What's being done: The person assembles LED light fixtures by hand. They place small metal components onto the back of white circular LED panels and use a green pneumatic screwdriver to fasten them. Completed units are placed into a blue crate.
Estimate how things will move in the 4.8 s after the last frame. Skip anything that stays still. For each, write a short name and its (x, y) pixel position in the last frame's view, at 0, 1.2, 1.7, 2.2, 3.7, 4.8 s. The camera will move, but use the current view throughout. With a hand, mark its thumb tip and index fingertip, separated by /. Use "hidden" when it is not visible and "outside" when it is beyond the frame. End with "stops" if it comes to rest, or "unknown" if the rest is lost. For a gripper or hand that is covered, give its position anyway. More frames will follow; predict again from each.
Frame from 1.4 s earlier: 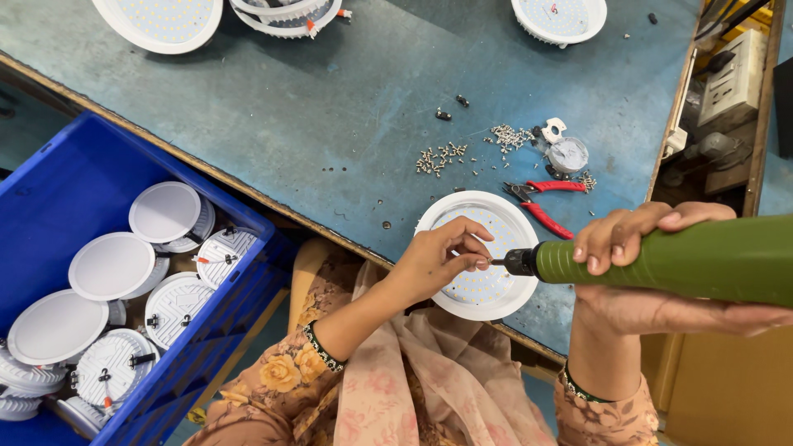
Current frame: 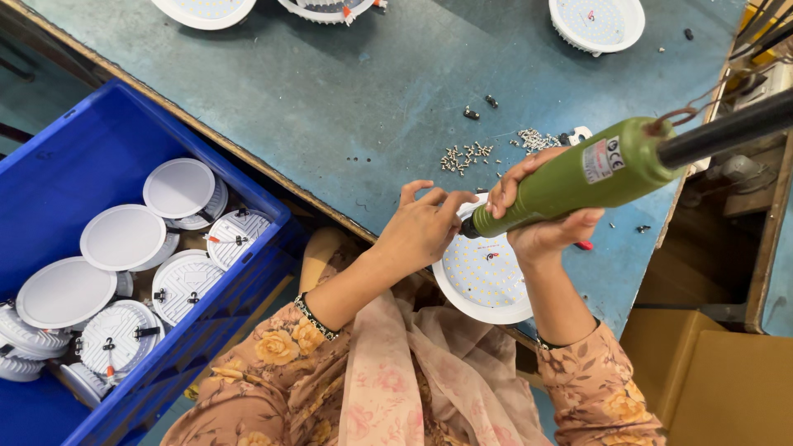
green pneumatic screwdriver: (576, 180) (658, 195) (691, 212) (677, 217) (522, 161) (627, 166)
left hand: (456, 227)/(471, 197) (451, 233)/(449, 233) (473, 249)/(475, 240) (474, 257)/(476, 247) (451, 222)/(442, 212) (457, 233)/(463, 212)
right hand: (604, 219)/(534, 172) (699, 248)/(603, 188) (773, 268)/(628, 202) (777, 276)/(624, 205) (540, 202)/(486, 163) (674, 213)/(577, 163)

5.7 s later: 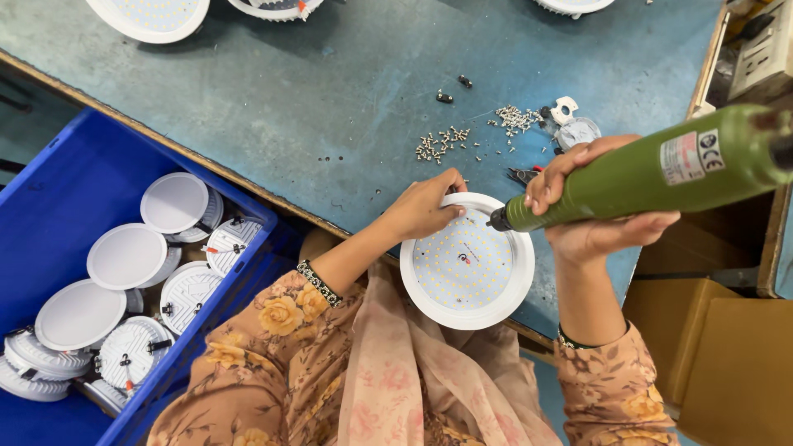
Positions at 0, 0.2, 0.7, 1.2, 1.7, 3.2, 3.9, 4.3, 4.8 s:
green pneumatic screwdriver: (644, 176) (633, 181) (620, 177) (629, 180) (631, 185) (638, 206) (611, 171) (593, 166) (584, 158)
left hand: (462, 210)/(458, 193) (462, 211)/(457, 193) (463, 215)/(458, 195) (467, 212)/(460, 187) (468, 214)/(466, 213) (477, 231)/(482, 206) (469, 214)/(479, 183) (465, 210)/(478, 186) (471, 216)/(463, 200)
right hand: (682, 229)/(587, 167) (677, 234)/(581, 171) (654, 228)/(569, 169) (668, 233)/(580, 169) (705, 233)/(601, 177) (768, 265)/(631, 187) (643, 220)/(562, 162) (626, 213)/(549, 158) (619, 208)/(539, 156)

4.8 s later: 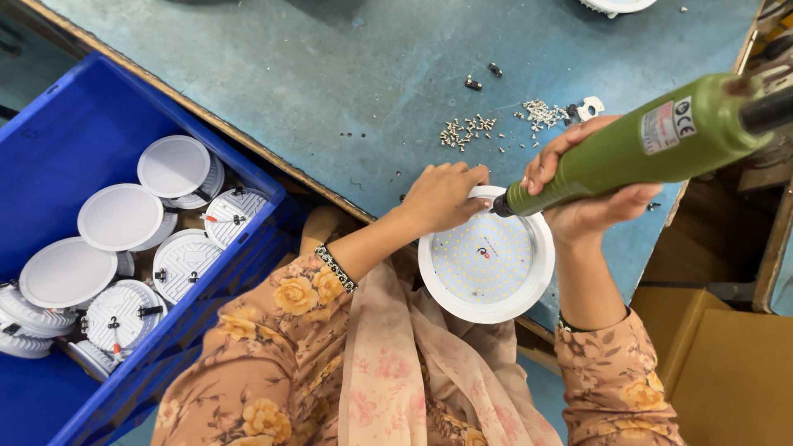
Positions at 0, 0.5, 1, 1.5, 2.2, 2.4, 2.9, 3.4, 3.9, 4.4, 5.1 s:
green pneumatic screwdriver: (626, 149) (611, 146) (616, 148) (600, 150) (609, 152) (612, 155) (649, 184) (681, 193) (711, 216) (694, 202) (658, 276)
white round LED panel: (486, 254) (482, 255) (483, 255) (482, 257) (482, 257) (482, 257) (482, 256) (484, 254) (497, 220) (506, 220) (515, 221)
left hand: (488, 205)/(481, 188) (487, 208)/(479, 190) (487, 208)/(479, 188) (484, 207)/(480, 189) (489, 210)/(479, 189) (488, 209)/(478, 189) (490, 209)/(478, 191) (482, 203)/(480, 186) (499, 202)/(499, 146) (478, 254)/(497, 236) (493, 259)/(506, 245)
right hand: (661, 199)/(576, 145) (647, 193)/(565, 148) (650, 199)/(565, 145) (636, 198)/(554, 149) (647, 203)/(563, 151) (649, 207)/(566, 152) (701, 235)/(618, 167) (761, 244)/(669, 179) outside/(719, 196) (762, 252)/(688, 183) (766, 354)/(657, 256)

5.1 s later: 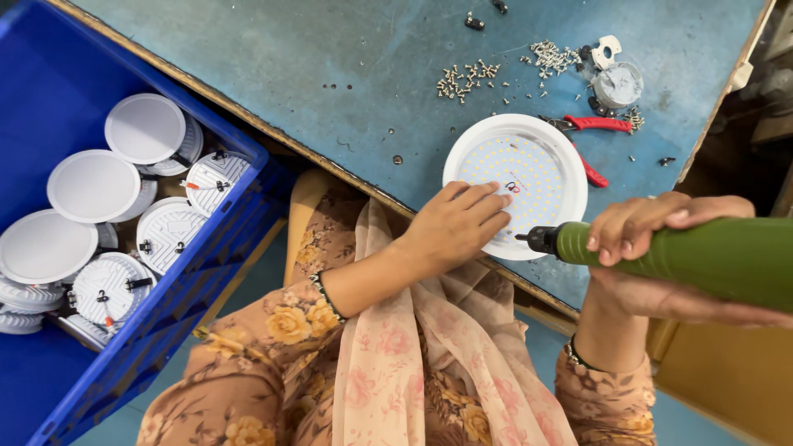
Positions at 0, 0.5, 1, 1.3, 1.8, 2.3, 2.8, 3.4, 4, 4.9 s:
green pneumatic screwdriver: (675, 251) (676, 249) (673, 268) (669, 252) (672, 271) (671, 300) (665, 283) (675, 270) (717, 256) outside
left hand: (489, 230)/(504, 214) (498, 228)/(508, 218) (499, 231)/(510, 215) (501, 231)/(510, 215) (503, 234)/(510, 221) (504, 234)/(509, 228) (506, 238)/(505, 230) (504, 236)/(505, 233) (505, 258)/(527, 213) (567, 194)/(574, 181)
right hand: outside/(676, 229) (791, 338)/(676, 229) (776, 335)/(663, 241) (760, 333)/(661, 229) (765, 376)/(671, 243) (752, 405)/(684, 263) (757, 379)/(672, 249) (761, 364)/(684, 237) outside/(724, 238) outside

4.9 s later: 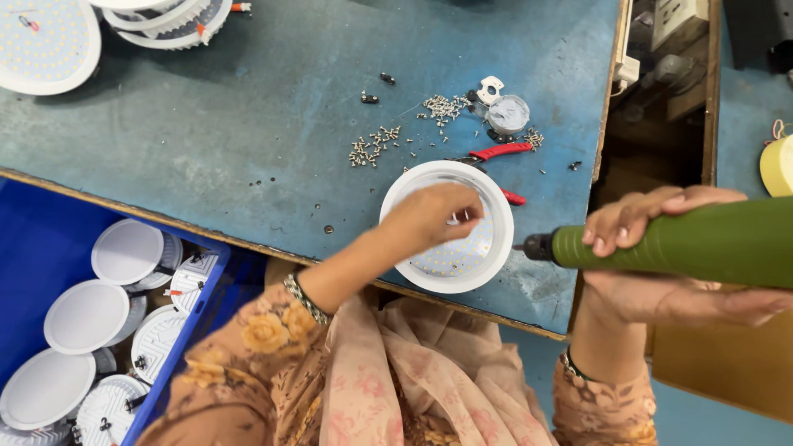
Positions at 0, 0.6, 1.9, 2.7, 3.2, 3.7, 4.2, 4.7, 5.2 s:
green pneumatic screwdriver: (669, 243) (650, 233) (617, 183) (592, 158) (582, 157) (597, 171) (633, 207) (645, 219) (584, 195)
left hand: (475, 224)/(476, 212) (487, 242)/(497, 201) (459, 253)/(465, 215) (456, 237)/(457, 216) (451, 235)/(455, 220) (454, 237)/(461, 216) (365, 156)/(369, 141) (381, 148)/(382, 142) (424, 230)/(420, 195)
right hand: outside/(669, 230) (782, 310)/(647, 216) (660, 228)/(580, 175) (642, 191)/(560, 159) (633, 188)/(550, 156) (671, 206)/(579, 158) (718, 257)/(623, 201) (749, 271)/(640, 206) (714, 251)/(568, 181)

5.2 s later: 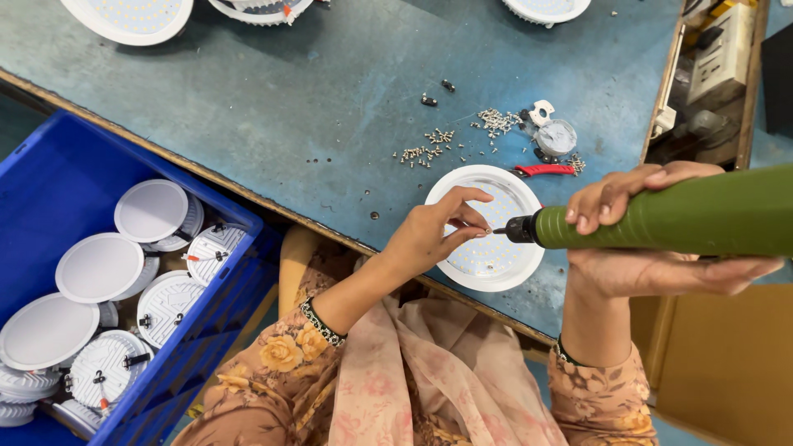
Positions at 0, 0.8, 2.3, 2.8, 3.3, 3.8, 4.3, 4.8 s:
green pneumatic screwdriver: (663, 219) (659, 221) (588, 112) (565, 107) (597, 127) (655, 202) (652, 206) (646, 217)
left hand: (481, 232)/(485, 197) (481, 232)/(492, 196) (466, 193)/(481, 165) (463, 190)/(451, 186) (458, 183)/(451, 183) (398, 157)/(398, 154) (460, 220)/(464, 212) (463, 243)/(472, 238)
right hand: (790, 287)/(648, 204) (753, 280)/(630, 204) (625, 143)/(542, 122) (596, 141)/(525, 118) (663, 150)/(567, 122) (752, 245)/(640, 194) (782, 262)/(633, 205) outside/(644, 209)

